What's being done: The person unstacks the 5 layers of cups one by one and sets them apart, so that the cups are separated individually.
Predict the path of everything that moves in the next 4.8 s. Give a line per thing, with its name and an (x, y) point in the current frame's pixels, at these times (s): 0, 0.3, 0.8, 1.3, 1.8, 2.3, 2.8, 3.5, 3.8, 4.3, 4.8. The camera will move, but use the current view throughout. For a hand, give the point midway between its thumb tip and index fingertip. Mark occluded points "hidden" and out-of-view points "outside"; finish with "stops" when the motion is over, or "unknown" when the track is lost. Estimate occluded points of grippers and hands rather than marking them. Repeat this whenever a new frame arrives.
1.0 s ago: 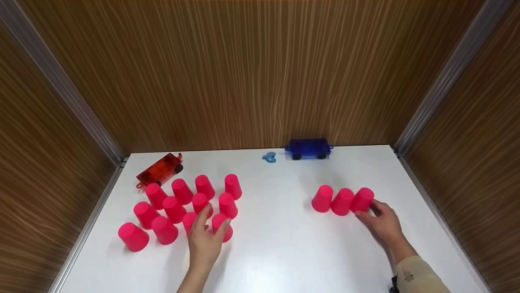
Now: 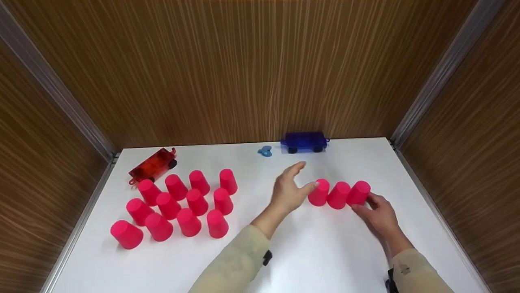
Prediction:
pink plastic cup: (319, 192) (319, 192) (321, 191) (297, 187) (260, 184) (254, 182) stops
left hand: (315, 170) (325, 179) (327, 182) (302, 177) (264, 173) (258, 171) (258, 173) (259, 171) (270, 162) (328, 172) (348, 182)

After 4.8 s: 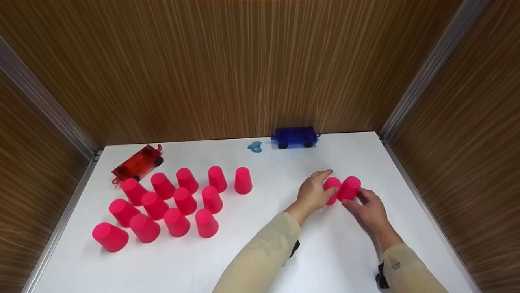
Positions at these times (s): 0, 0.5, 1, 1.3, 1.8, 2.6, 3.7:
pink plastic cup: (331, 190) (327, 193) (290, 195) (264, 204) (247, 216) stops
pink plastic cup: (349, 189) (349, 189) (349, 189) (349, 189) (348, 188) (348, 188) (268, 191)
left hand: (339, 177) (333, 184) (296, 185) (271, 193) (254, 206) (252, 211) (252, 211)
right hand: (352, 191) (352, 191) (353, 192) (353, 191) (352, 191) (354, 191) (274, 192)

